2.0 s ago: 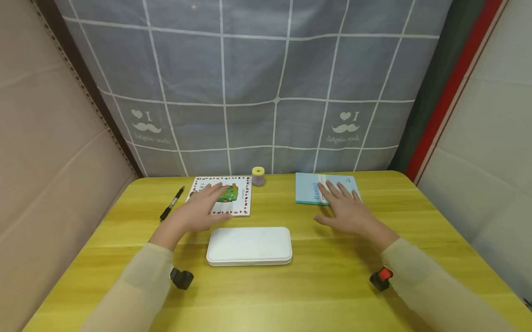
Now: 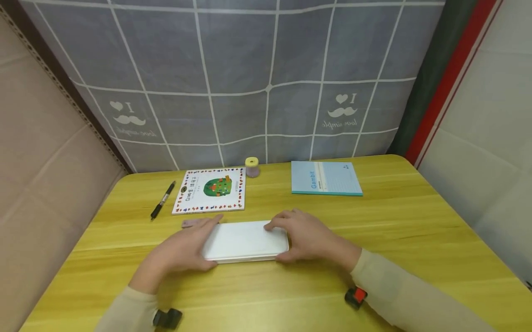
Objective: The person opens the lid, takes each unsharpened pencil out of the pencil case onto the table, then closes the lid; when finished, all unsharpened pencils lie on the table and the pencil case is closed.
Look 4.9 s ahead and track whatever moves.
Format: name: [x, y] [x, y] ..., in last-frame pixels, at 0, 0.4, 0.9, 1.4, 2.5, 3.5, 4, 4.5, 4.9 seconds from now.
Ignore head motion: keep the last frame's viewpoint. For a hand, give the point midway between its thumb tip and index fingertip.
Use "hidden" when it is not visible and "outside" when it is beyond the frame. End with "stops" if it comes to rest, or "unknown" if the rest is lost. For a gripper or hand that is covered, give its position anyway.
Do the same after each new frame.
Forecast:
white pencil case: [244, 242] [245, 241] [244, 242] [244, 241] [245, 229] stops
left hand: [217, 240] [217, 241] [218, 242] [218, 246] [206, 228] [211, 234] stops
right hand: [270, 247] [270, 247] [270, 245] [271, 242] [280, 202] [284, 206] [271, 234] stops

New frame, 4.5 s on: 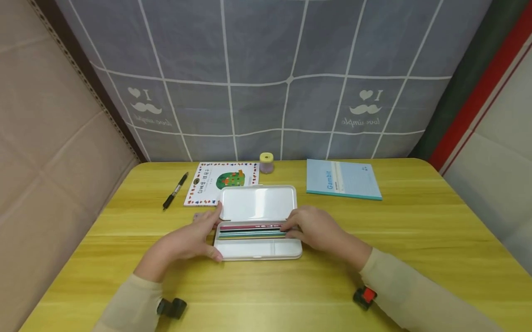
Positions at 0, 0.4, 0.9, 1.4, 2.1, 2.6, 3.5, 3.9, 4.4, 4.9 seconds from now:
teal pencil: [257, 234] [257, 233] [259, 230] [286, 222] [324, 218] [345, 216] stops
right hand: [283, 236] [283, 236] [290, 231] [313, 224] [350, 219] [371, 217] [372, 217] [370, 216] [345, 209] [309, 219]

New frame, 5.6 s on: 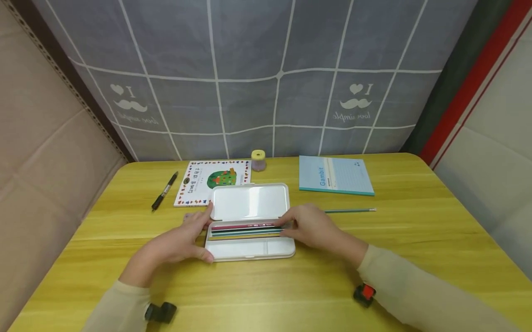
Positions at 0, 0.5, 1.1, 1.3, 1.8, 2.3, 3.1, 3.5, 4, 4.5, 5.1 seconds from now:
teal pencil: [249, 233] [250, 233] [250, 233] [251, 231] [253, 224] [272, 219] [306, 217] [320, 217] [333, 216] [339, 217] [341, 219]
right hand: [277, 232] [274, 232] [275, 233] [275, 230] [280, 224] [297, 220] [332, 217] [347, 216] [358, 216] [364, 216] [365, 218]

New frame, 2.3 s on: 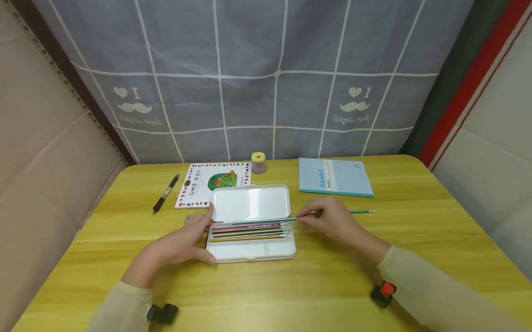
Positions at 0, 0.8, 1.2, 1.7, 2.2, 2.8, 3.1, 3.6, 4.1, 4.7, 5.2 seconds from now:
teal pencil: [272, 220] [306, 218] [320, 218] [332, 217] [338, 218] [341, 220] stops
right hand: [297, 220] [332, 218] [347, 217] [358, 217] [363, 217] [365, 219] [365, 220] [365, 221] [360, 213] [308, 213] [275, 232]

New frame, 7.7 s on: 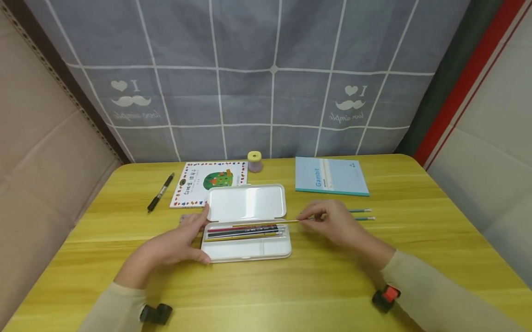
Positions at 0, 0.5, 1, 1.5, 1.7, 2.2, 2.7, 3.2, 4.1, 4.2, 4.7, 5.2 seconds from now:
yellow pencil: [272, 222] [297, 223] [311, 225] [317, 224] [323, 222] [335, 222] [339, 224] stops
right hand: [299, 224] [323, 224] [337, 226] [343, 225] [348, 222] [361, 223] [364, 225] [365, 226] [327, 212] [318, 213] [292, 219] [276, 228]

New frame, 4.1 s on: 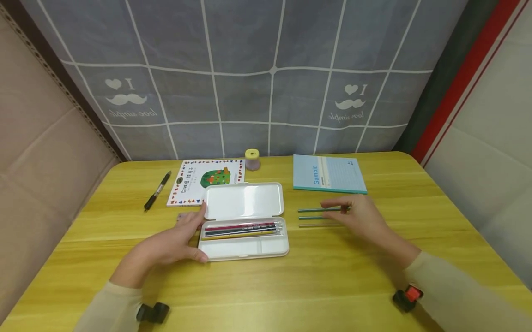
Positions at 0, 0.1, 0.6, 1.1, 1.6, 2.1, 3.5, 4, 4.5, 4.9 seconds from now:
black pencil: [243, 230] [243, 230] [243, 230] [243, 230] [243, 230] [243, 230] [246, 227] [270, 219] [299, 212] [321, 206]
right hand: [324, 212] [315, 213] [289, 219] [274, 228] [269, 229] [269, 229] [275, 227] [295, 219] [325, 210] [346, 204]

